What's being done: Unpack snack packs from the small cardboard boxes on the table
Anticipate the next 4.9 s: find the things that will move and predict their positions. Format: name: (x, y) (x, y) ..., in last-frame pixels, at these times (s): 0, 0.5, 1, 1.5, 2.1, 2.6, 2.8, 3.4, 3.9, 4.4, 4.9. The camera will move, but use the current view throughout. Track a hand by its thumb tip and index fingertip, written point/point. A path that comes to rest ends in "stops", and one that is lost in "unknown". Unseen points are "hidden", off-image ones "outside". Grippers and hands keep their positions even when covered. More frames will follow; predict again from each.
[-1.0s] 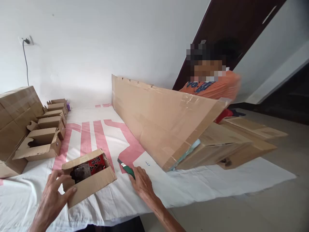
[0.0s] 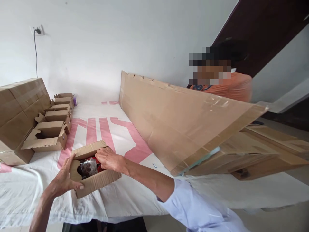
small open cardboard box: (95, 169) (95, 169) (97, 172) (99, 179) stops
red snack pack: (91, 167) (93, 166) (103, 148) (96, 147) (93, 142) (94, 142) (93, 142) (95, 145) stops
green utility knife: (140, 174) (145, 178) stops
left hand: (85, 184)/(77, 151) (84, 184)/(77, 152) (80, 174)/(71, 145) (94, 155)/(93, 151) (93, 157)/(92, 150) (89, 153)/(92, 152) (89, 153)/(92, 150) (90, 154)/(93, 151) (92, 159)/(94, 154) (93, 161)/(93, 155) (93, 160)/(93, 152)
right hand: (101, 164)/(100, 164) (96, 157)/(99, 161) (107, 138)/(106, 142) (100, 125)/(97, 113) (101, 148)/(96, 150) (107, 145)/(100, 154) (107, 145)/(100, 153) (108, 143)/(101, 148) (108, 143)/(103, 148) (109, 143)/(107, 151) (108, 142)/(109, 151)

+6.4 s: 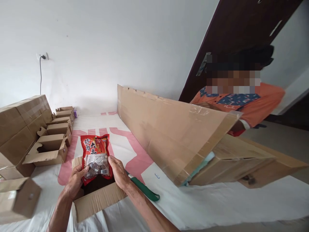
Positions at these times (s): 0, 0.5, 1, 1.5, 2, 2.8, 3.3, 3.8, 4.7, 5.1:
red snack pack: (96, 158) (96, 157) (96, 158) (95, 158) (95, 159) (95, 162) stops
left hand: (90, 166)/(93, 165) (90, 165)/(93, 164) (83, 168)/(87, 160) (71, 166)/(73, 158) (88, 163)/(92, 162) (87, 162)/(92, 163) (89, 162)/(93, 165) (88, 161)/(92, 162) (86, 160)/(89, 161) (86, 160)/(89, 160)
right hand: (108, 155)/(103, 163) (108, 156)/(101, 161) (107, 156)/(103, 161) (107, 155)/(100, 161) (107, 157)/(101, 163) (105, 155)/(102, 161) (106, 151)/(107, 160) (107, 150)/(108, 159) (103, 149)/(103, 155) (104, 147)/(105, 155)

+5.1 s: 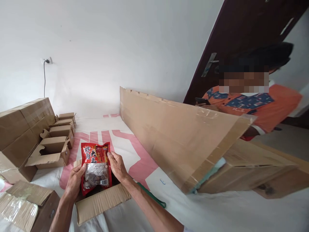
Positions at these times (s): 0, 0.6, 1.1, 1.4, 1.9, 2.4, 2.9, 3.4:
red snack pack: (96, 168) (97, 168) (94, 164) (94, 165) (95, 164) (95, 164) (92, 159) (94, 156)
left hand: (88, 164)/(91, 164) (89, 165)/(93, 165) (84, 163)/(88, 162) (86, 163)/(90, 163) (86, 163)/(90, 162) (85, 163)/(89, 165) (83, 162)/(86, 160) (86, 164)/(87, 161)
right hand: (106, 150)/(108, 159) (106, 143)/(111, 154) (103, 158)/(103, 164) (105, 157)/(106, 165) (106, 156)/(107, 165) (105, 158)/(105, 165) (101, 160)/(102, 166) (103, 158)/(102, 163)

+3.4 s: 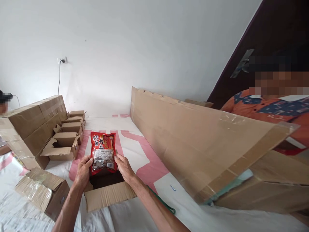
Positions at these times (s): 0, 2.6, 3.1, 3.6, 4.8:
red snack pack: (103, 152) (123, 136) (119, 133) (114, 139) (68, 146)
small open cardboard box: (62, 146) (65, 144) (68, 141) (71, 138) (69, 135)
left hand: (95, 158)/(96, 155) (72, 156)/(69, 154) unknown
right hand: (112, 154)/(111, 160) (124, 152)/(117, 156) (123, 153)/(117, 158) (117, 151)/(111, 152) (108, 177)/(105, 179)

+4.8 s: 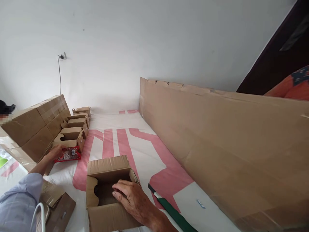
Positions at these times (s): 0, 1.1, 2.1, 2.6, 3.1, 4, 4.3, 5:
small open cardboard box: (113, 192) (113, 190) (106, 179) (67, 164) (60, 161) (59, 162) (61, 156) (61, 156)
red snack pack: (68, 153) (67, 167) stops
green utility knife: (171, 211) (171, 211) (171, 211) (171, 211) (171, 211) (165, 203) stops
left hand: (65, 152)/(66, 154) (79, 180)/(80, 166) (80, 190)/(82, 190) (46, 175)/(52, 170) (60, 168)/(60, 168) (66, 168)/(62, 159) (69, 161)/(66, 159) (66, 165)/(66, 157)
right hand: (114, 191)/(111, 193) (142, 169)/(137, 168) unknown

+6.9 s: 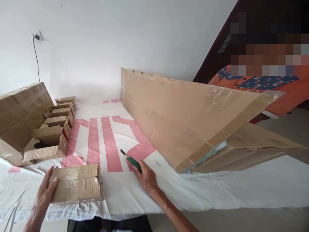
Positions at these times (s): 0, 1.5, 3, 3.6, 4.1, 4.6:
green utility knife: (133, 162) (131, 161) (122, 161) (116, 172) (121, 167) (101, 201)
small taped cardboard box: (76, 184) (48, 226) (89, 183) (93, 192) (95, 195) (96, 198)
left hand: (55, 174)/(53, 166) (96, 216)/(105, 200) (62, 187)/(64, 174) (69, 197)/(70, 187) (73, 203)/(75, 189) (75, 204)/(78, 189)
right hand: (135, 165)/(133, 163) (132, 164)/(131, 162) (121, 161)/(120, 164) (117, 173)/(115, 171) (124, 169)/(124, 173) (106, 196)/(100, 190)

